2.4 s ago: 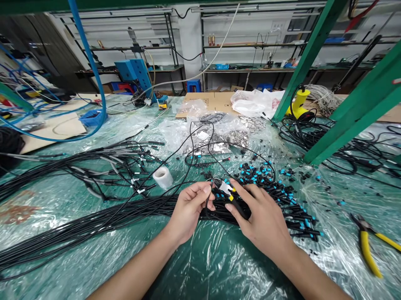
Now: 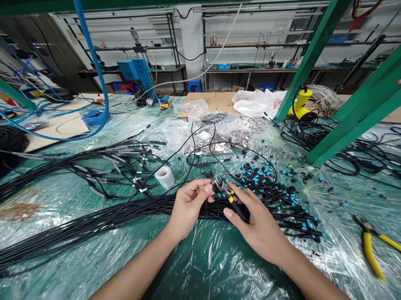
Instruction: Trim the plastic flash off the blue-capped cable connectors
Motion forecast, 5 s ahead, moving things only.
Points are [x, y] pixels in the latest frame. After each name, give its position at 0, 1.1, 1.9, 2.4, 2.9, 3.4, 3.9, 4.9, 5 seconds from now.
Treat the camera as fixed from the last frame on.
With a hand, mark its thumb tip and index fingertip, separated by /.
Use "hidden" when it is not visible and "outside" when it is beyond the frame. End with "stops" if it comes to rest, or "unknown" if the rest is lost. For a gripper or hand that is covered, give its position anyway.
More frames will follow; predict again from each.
right hand: [228, 209]/[228, 184] [240, 197]/[232, 181] [232, 206]/[227, 185] [233, 203]/[234, 180] [234, 203]/[231, 180] [235, 201]/[234, 179] [233, 204]/[232, 179] stops

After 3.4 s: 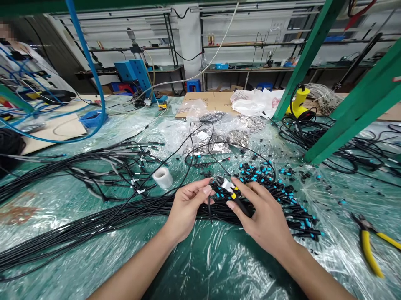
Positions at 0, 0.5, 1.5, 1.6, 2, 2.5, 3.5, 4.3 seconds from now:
black and yellow side cutters: [235, 195] [231, 196] [235, 195] [232, 196] [230, 196] [235, 193] [233, 196] [247, 190]
thin black cable: [209, 195] [209, 195] [208, 195] [208, 195] [208, 196] [207, 194] [211, 197] [217, 203]
left hand: [211, 188]/[212, 179] [211, 188]/[214, 180] [210, 188]/[213, 180] [210, 188]/[213, 179] [211, 189]/[213, 181] [210, 187]/[213, 179] [213, 191]/[214, 182] [225, 203]/[225, 199]
right hand: [233, 201]/[231, 178] [230, 204]/[230, 179] [232, 202]/[231, 179] [231, 204]/[230, 179] [230, 203]/[227, 180] [232, 199]/[232, 177] [232, 201]/[228, 179] [237, 200]/[234, 186]

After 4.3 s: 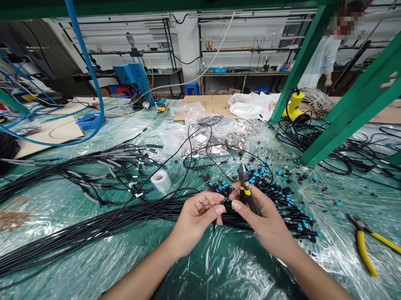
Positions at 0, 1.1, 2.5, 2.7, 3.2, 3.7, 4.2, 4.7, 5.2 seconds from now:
black and yellow side cutters: [246, 193] [228, 213] [228, 213] [228, 214] [230, 213] [230, 212] [230, 210] stops
thin black cable: [216, 206] [199, 195] [200, 196] stops
left hand: [224, 206]/[224, 201] [205, 195]/[208, 194] [205, 199]/[209, 192] [202, 201]/[208, 194] [203, 203]/[208, 197] [203, 203]/[209, 197] [203, 202]/[211, 198] [204, 202]/[212, 199] [207, 200]/[212, 203]
right hand: [235, 202]/[232, 189] [224, 226]/[222, 227] [222, 222]/[216, 203] [224, 221]/[218, 202] [228, 218]/[219, 197] [228, 216]/[221, 195] [227, 215]/[221, 193] stops

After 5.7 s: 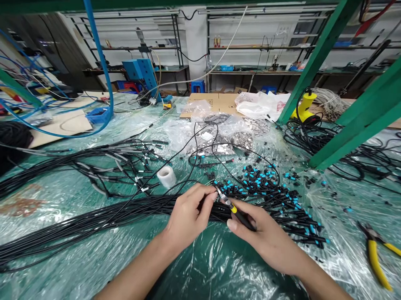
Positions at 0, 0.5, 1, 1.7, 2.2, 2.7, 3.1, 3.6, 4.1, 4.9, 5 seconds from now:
left hand: [213, 197]/[218, 194] [212, 196]/[215, 199] [212, 196]/[215, 199] [215, 191]/[215, 203] [214, 196]/[213, 205] [214, 194]/[213, 204] [213, 197]/[213, 204] [212, 197]/[212, 203] [213, 200]/[214, 203] stops

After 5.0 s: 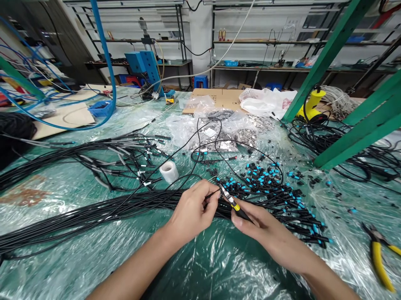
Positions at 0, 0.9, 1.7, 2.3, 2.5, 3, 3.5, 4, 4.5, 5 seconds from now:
left hand: [215, 195]/[218, 197] [215, 193]/[216, 198] [218, 189]/[216, 200] [219, 189]/[219, 201] [218, 187]/[217, 198] [216, 185]/[213, 194] [216, 186]/[214, 194] [215, 185]/[214, 194] stops
right hand: [237, 220]/[226, 198] [231, 220]/[222, 193] [229, 217]/[224, 193] [237, 217]/[221, 202] [234, 219]/[222, 199] [233, 220]/[226, 195] [234, 220]/[226, 194] [232, 219]/[226, 191] [232, 216]/[226, 191] [235, 221]/[222, 199]

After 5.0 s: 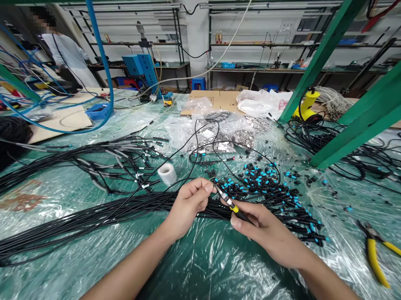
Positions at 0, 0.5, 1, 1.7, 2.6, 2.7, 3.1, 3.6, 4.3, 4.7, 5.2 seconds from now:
black and yellow side cutters: [236, 209] [235, 212] [234, 205] [235, 208] [239, 201] [239, 201] [237, 201] [236, 203] [236, 201] [236, 205] [235, 206]
right hand: [232, 221]/[220, 200] [238, 217]/[219, 209] [229, 215]/[225, 192] [232, 219]/[222, 201] [238, 210]/[234, 184] [238, 208]/[235, 183] [236, 208]/[234, 184] [235, 210]/[231, 188] [234, 210]/[231, 185] [232, 213]/[226, 192] [230, 216]/[225, 193]

